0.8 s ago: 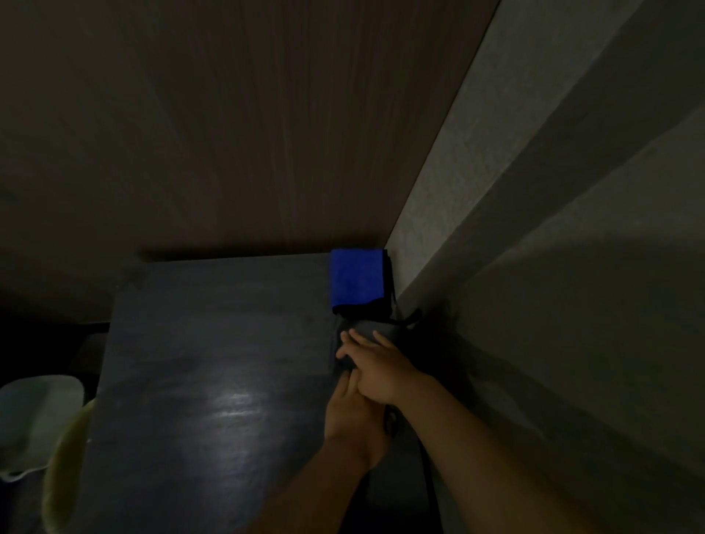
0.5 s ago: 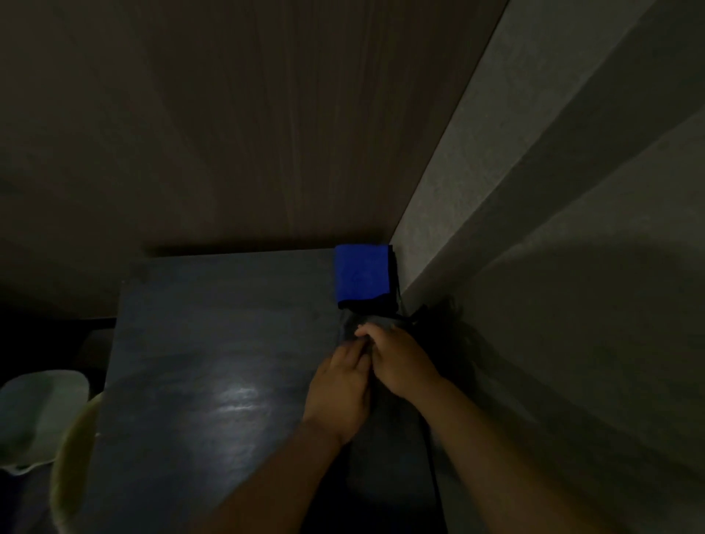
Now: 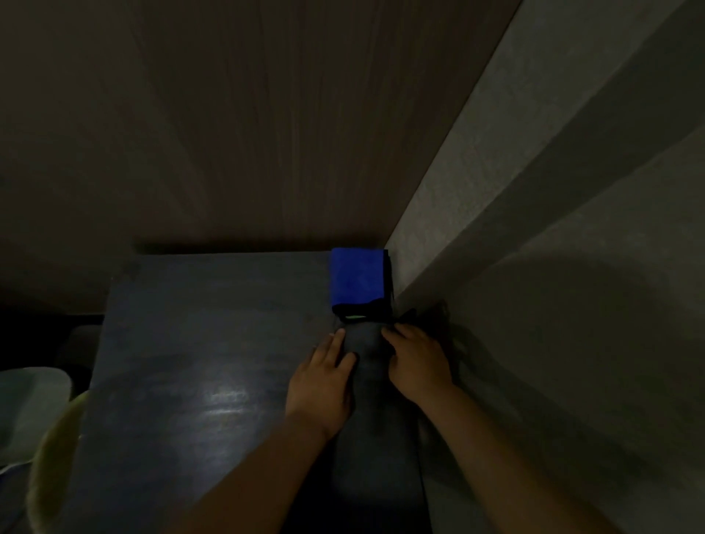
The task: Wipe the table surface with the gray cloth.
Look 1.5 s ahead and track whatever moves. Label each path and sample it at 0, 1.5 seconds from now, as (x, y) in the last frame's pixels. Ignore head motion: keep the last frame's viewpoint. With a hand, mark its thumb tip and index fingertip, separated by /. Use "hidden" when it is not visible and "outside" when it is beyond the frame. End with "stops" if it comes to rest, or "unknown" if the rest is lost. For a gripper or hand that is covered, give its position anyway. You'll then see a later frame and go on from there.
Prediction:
gray cloth with black trim: (369, 348) (348, 274)
left hand: (343, 418)/(348, 380) (316, 264)/(310, 262)
right hand: (390, 349)/(383, 319) (377, 267)/(383, 260)

